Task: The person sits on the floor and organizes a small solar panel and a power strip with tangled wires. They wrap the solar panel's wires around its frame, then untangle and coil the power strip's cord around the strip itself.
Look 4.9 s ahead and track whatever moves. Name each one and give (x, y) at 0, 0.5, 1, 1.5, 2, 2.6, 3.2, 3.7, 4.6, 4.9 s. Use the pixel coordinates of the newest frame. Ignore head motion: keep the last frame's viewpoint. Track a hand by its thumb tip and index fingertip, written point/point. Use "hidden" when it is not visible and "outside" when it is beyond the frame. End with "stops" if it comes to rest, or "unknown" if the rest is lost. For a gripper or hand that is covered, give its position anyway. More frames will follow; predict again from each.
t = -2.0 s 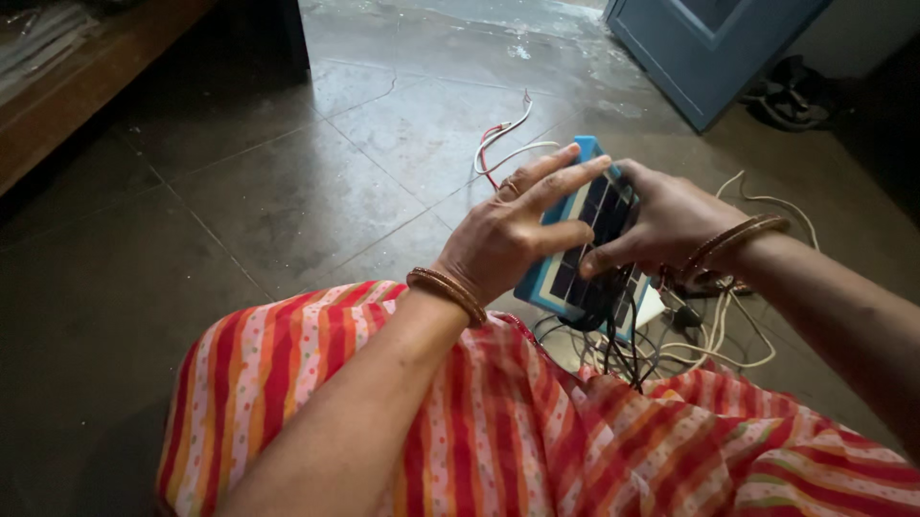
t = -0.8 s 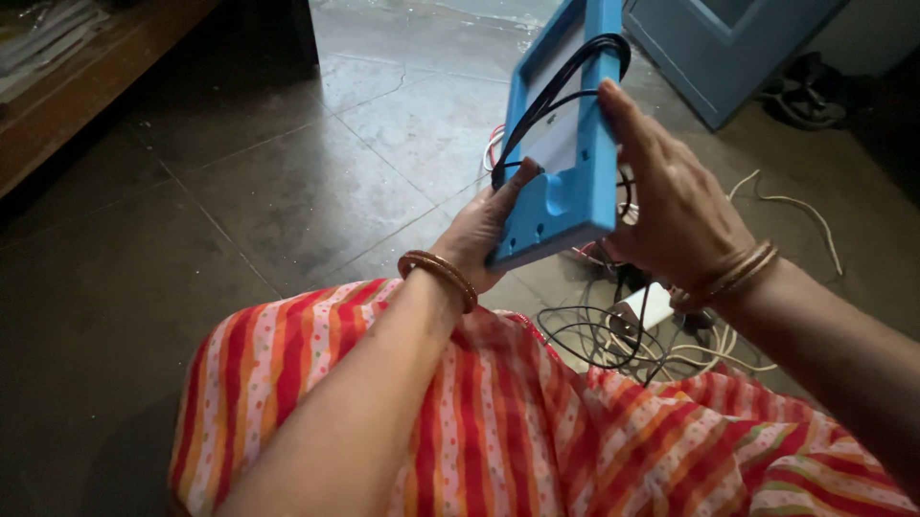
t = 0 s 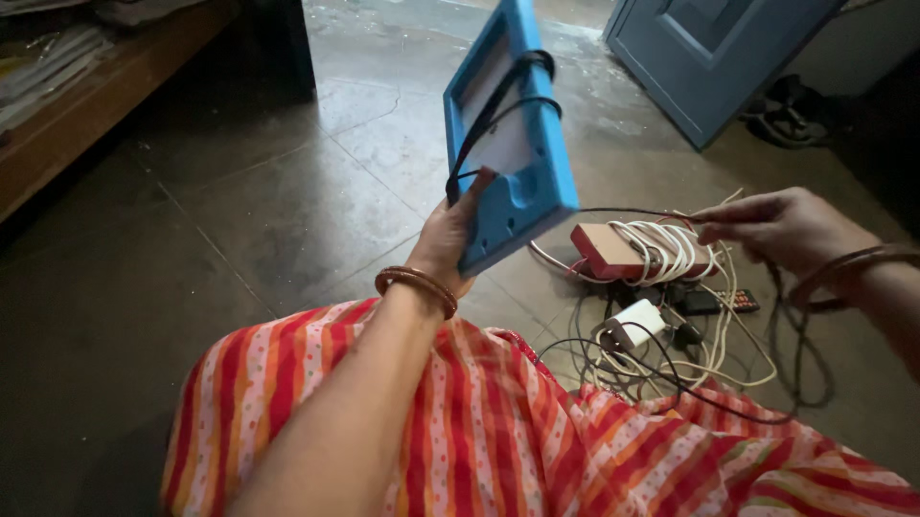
blue-framed solar panel with black cable: (506, 136) (511, 149) (547, 194) (607, 188) (560, 231) (489, 197) (470, 198) (556, 209) (680, 299) (721, 301)
left hand: (482, 175)/(496, 172) (494, 178)/(487, 180) (515, 228)/(487, 177) (559, 235)/(574, 182) (533, 184)/(527, 192) (471, 155)/(451, 170) (475, 173)/(426, 175) (563, 199)/(513, 185) (698, 320)/(684, 249) (745, 331)/(731, 246)
right hand: (716, 231)/(698, 220) (711, 226)/(697, 233) (618, 208)/(617, 232) (588, 174)/(591, 206) (608, 187)/(634, 230) (706, 237)/(696, 264) (728, 244)/(728, 279) (596, 239)/(598, 214) (592, 347)/(592, 327) (611, 340)/(616, 309)

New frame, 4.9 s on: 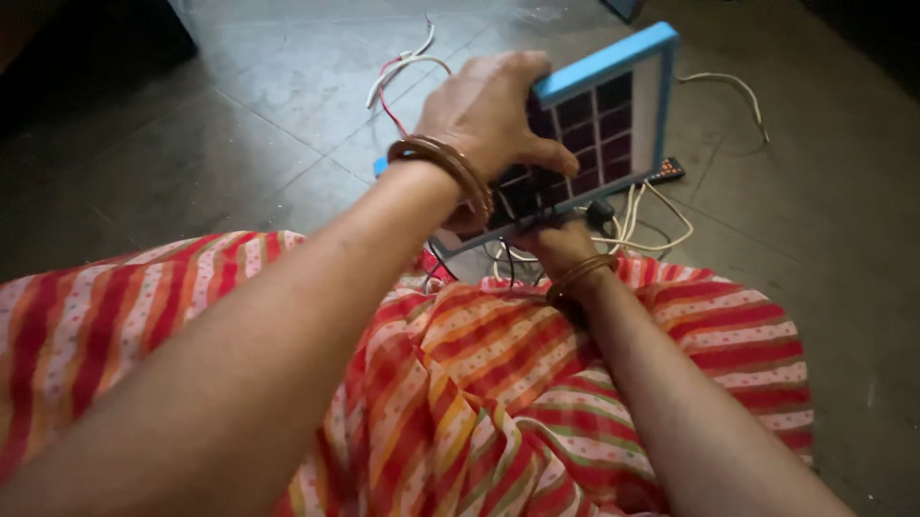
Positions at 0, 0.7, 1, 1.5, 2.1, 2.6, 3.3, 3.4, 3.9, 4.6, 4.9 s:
blue-framed solar panel with black cable: (546, 144) (584, 148) (486, 125) (488, 108) (481, 92) (534, 130) (531, 154) (512, 140) (540, 137) (556, 180) (589, 124)
left hand: (573, 170)/(547, 80) (605, 172)/(584, 95) (508, 143)/(479, 81) (504, 126)/(460, 64) (494, 126)/(467, 59) (550, 154)/(532, 89) (544, 173)/(530, 116) (529, 157)/(514, 96) (530, 117)/(530, 112) (563, 203)/(542, 161) (498, 153)/(401, 164)
right hand: (511, 228)/(515, 197) (573, 198)/(576, 183) (587, 203)/(587, 195) (653, 220)/(637, 212) (602, 211)/(633, 184) (518, 227)/(536, 249) (494, 268)/(502, 241) (496, 257)/(500, 255) (542, 203)/(498, 223) (586, 193)/(558, 205) (623, 137)/(594, 127)

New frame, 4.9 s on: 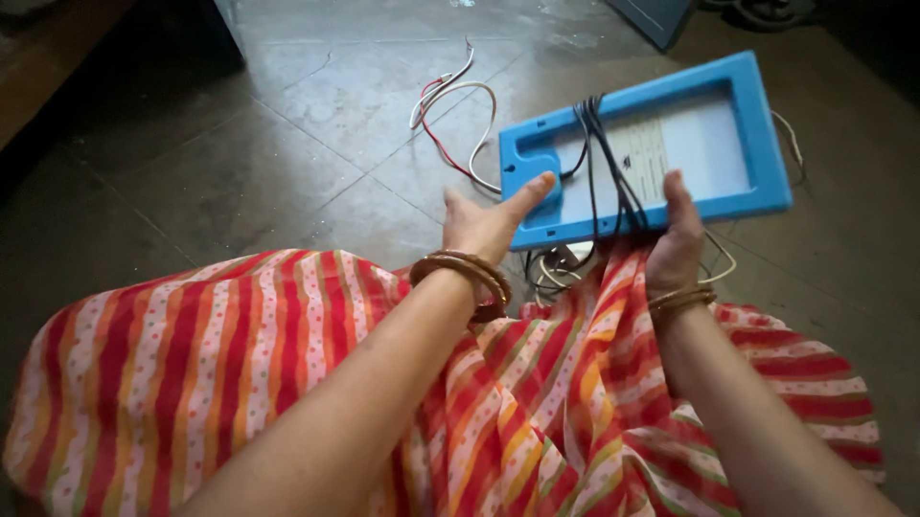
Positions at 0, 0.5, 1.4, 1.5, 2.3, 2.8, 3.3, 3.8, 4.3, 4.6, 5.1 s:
blue-framed solar panel with black cable: (640, 155) (625, 82) (738, 89) (726, 84) (616, 65) (595, 51) (599, 33) (608, 23) (600, 10) (601, 19) (565, 33)
left hand: (546, 181)/(444, 188) (585, 185)/(556, 137) (418, 253)/(402, 254) (424, 257)/(416, 246) (549, 73)/(563, 86) (488, 70)/(512, 66) (476, 60)/(510, 58) (481, 71)/(512, 67) (467, 68)/(496, 62) (467, 72)/(499, 68) (452, 73)/(482, 75)
right hand: (677, 170)/(644, 158) (734, 75)/(624, 65) (800, 76)/(733, 76) (781, 75)/(718, 72) (671, 50)/(602, 62) (611, 119)/(593, 95) (610, 125)/(601, 105) (611, 106)/(605, 92) (563, 146)/(579, 127) (562, 167)/(570, 147) (594, 147)/(597, 138)

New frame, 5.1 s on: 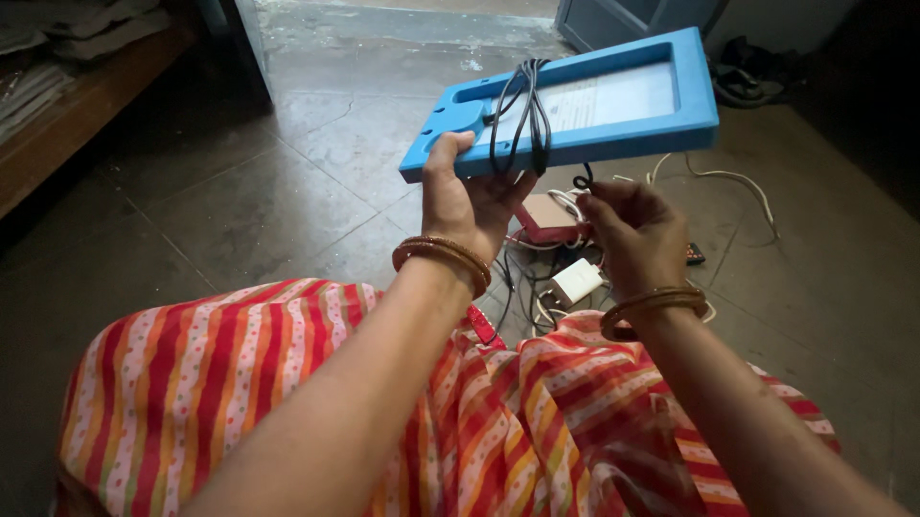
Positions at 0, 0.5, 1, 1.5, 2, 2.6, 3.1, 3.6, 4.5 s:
blue-framed solar panel with black cable: (563, 109) (566, 111) (499, 105) (473, 131) (620, 136) (448, 30) (493, 152) (591, 64) (507, 153)
left hand: (468, 135)/(493, 137) (470, 146)/(493, 144) (490, 132)/(492, 137) (436, 142)/(428, 136) (467, 115)/(488, 116) (435, 53)/(416, 47) (441, 143)/(438, 141) (450, 68)/(469, 65) (434, 110)/(451, 112)
right hand: (587, 202)/(590, 194) (551, 214)/(537, 201) (544, 213)/(517, 224) (614, 103)/(601, 98) (583, 163)/(586, 156) (483, 227)/(476, 227) (605, 58)/(612, 55) (550, 141)/(536, 149) (625, 84)/(619, 83)

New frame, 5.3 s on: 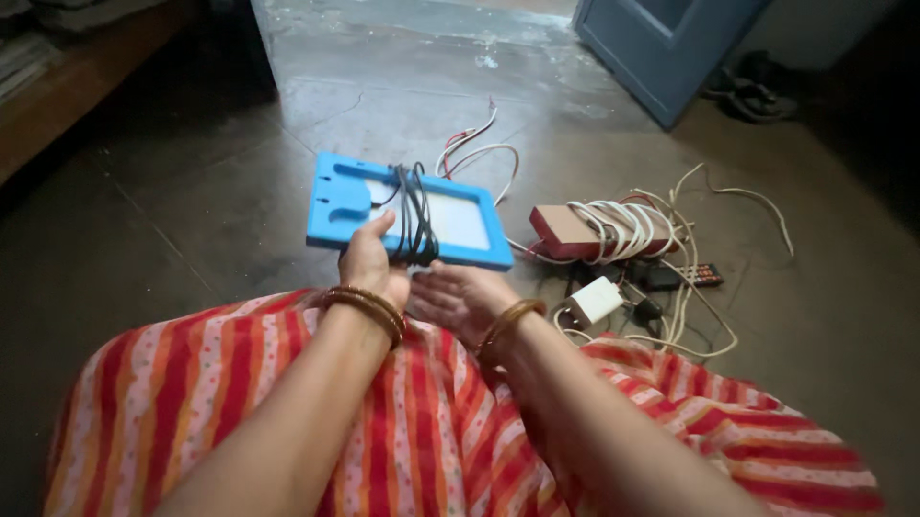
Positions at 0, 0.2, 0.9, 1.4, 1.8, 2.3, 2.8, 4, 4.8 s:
blue-framed solar panel with black cable: (408, 211) (397, 224) (378, 262) (377, 245) stops
beige cord with black plug: (668, 299) (668, 299) (668, 299) (668, 299) (668, 299) (668, 299) (668, 299) (661, 298) (639, 283)
white charger: (594, 300) (594, 300) (594, 300) (594, 300) (594, 300) (592, 279) (591, 261) (603, 262) (603, 262)
left hand: (386, 206)/(386, 205) (384, 223)/(386, 243) (373, 260)/(356, 268) (508, 189)/(504, 189) (616, 234)/(607, 217) (602, 285)/(600, 273) (594, 331)/(606, 316) (528, 275)/(531, 262) (612, 351)/(620, 294)
right hand: (439, 265)/(425, 272) (417, 271)/(409, 288) (475, 271)/(469, 267) (614, 248)/(603, 236) (649, 259)/(646, 242) (657, 299)/(656, 287) (657, 307)/(649, 299) (649, 305)/(672, 283) (630, 292)/(652, 268)

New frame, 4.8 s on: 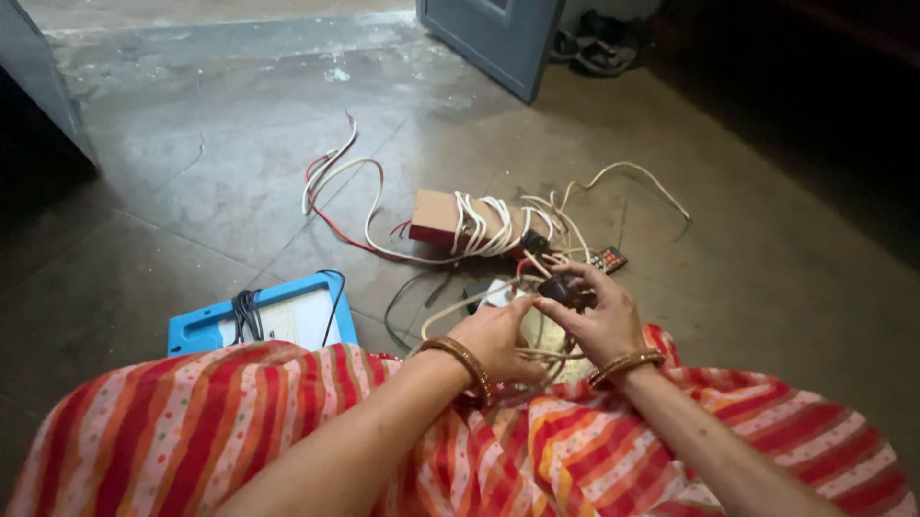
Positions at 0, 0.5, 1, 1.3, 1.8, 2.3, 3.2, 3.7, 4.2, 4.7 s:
beige cord with black plug: (543, 304) (546, 258) (515, 252) (484, 252) (498, 269) (473, 251) (465, 245) (469, 244) (467, 242) (466, 255)
left hand: (541, 367)/(535, 302) (517, 237)/(526, 239) (486, 200)/(514, 208) (429, 191)/(450, 192) (493, 236)/(477, 227) (501, 290)/(500, 270) (509, 314)/(497, 287) (505, 289)/(497, 290) (525, 335)/(516, 314) (526, 333)/(515, 326)
right hand: (542, 301)/(556, 270) (597, 268)/(599, 251) (535, 292)/(534, 279) (540, 302)/(539, 283) (524, 303)/(527, 274) (531, 303)/(524, 272) (516, 315)/(513, 282) (524, 320)/(543, 288) (552, 301)/(541, 293) (536, 311)/(532, 302)

